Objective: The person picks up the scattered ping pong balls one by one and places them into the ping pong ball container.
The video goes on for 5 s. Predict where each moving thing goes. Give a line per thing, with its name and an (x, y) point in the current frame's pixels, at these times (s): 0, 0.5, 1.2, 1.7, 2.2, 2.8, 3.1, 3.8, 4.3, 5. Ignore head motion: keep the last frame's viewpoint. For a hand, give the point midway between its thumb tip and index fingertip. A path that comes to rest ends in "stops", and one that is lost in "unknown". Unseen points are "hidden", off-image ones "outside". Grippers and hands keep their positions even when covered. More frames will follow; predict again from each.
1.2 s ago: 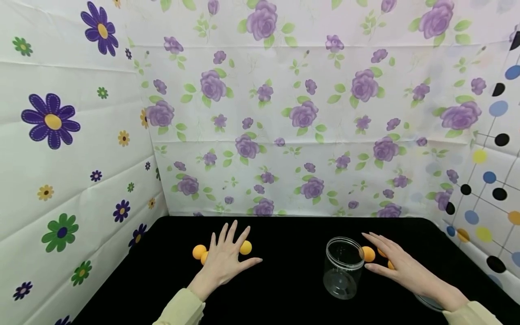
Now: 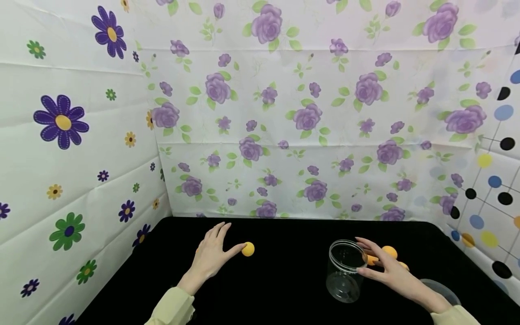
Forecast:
clear plastic jar: (346, 271) (346, 271) (346, 271) (346, 270) (344, 270) (335, 269) (333, 269) (322, 270) (316, 270) (313, 271)
left hand: (235, 231) (229, 229) (216, 228) (211, 228) (205, 229) (202, 233) (203, 235) (202, 239) (203, 241) (202, 244)
right hand: (354, 248) (351, 250) (348, 251) (347, 250) (344, 250) (336, 250) (333, 251) (323, 251) (317, 252) (313, 252)

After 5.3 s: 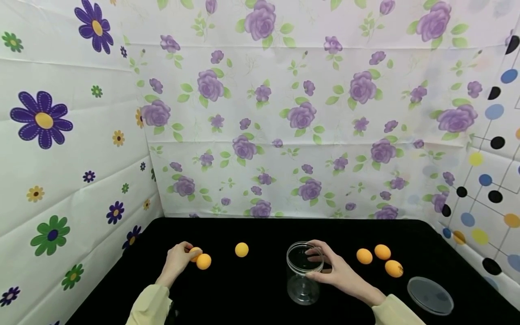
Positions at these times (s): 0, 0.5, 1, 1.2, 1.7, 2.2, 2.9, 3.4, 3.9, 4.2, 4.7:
orange ping pong ball: (196, 255) (196, 254) (193, 252) (193, 251) (193, 246) (195, 240) (202, 237) (209, 236) (216, 235) (221, 234) (228, 234)
left hand: (196, 248) (196, 249) (193, 246) (194, 245) (194, 241) (196, 235) (203, 232) (209, 231) (216, 229) (221, 229) (228, 228)

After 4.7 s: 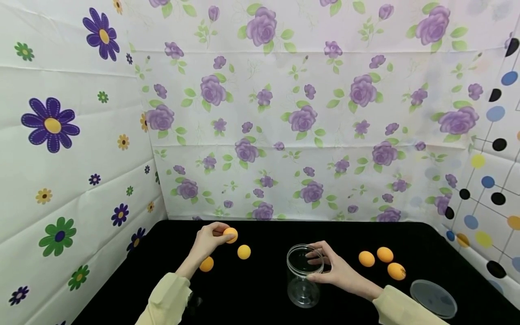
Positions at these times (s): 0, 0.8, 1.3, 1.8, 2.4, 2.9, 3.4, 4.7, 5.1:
orange ping pong ball: (231, 236) (243, 235) (254, 233) (268, 235) (277, 238) (286, 239) (297, 247) (302, 290) (302, 290)
left hand: (230, 230) (244, 229) (253, 228) (267, 230) (276, 232) (287, 233) (297, 240) (297, 241) (290, 238)

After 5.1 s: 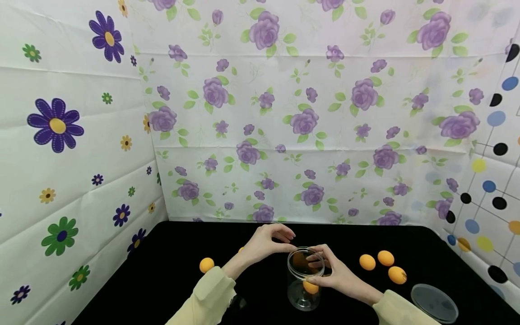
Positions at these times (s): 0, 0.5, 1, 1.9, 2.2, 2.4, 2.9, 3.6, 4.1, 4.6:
left hand: (291, 240) (275, 233) (259, 233) (239, 232) (233, 232) (232, 233) (226, 235) (215, 236) (210, 239) (204, 245)

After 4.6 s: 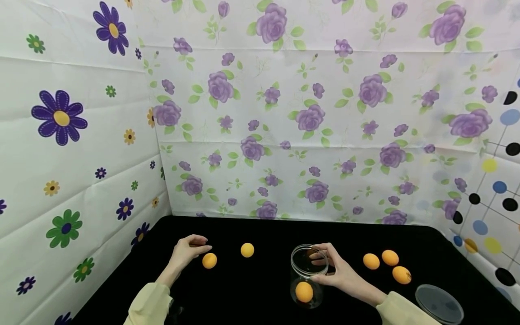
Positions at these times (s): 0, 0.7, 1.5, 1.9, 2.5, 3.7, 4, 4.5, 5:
orange ping pong ball: (210, 261) (210, 261) (210, 260) (210, 260) (210, 260) (216, 253) (220, 252) (224, 251) (228, 251)
left hand: (207, 241) (206, 248) (208, 252) (209, 254) (210, 254) (217, 247) (221, 245) (225, 244) (228, 243)

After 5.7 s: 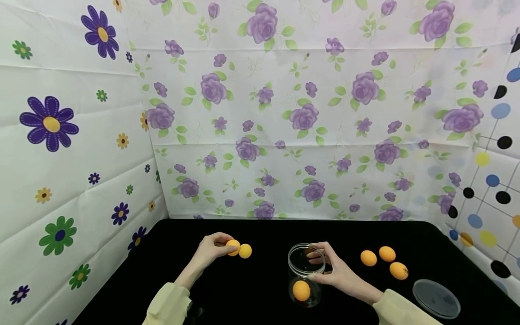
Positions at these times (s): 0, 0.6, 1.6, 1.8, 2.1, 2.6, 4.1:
orange ping pong ball: (232, 247) (237, 248) (246, 247) (247, 247) (250, 246) (255, 244) (279, 242)
left hand: (233, 241) (237, 241) (245, 241) (245, 240) (249, 239) (254, 238) (279, 235)

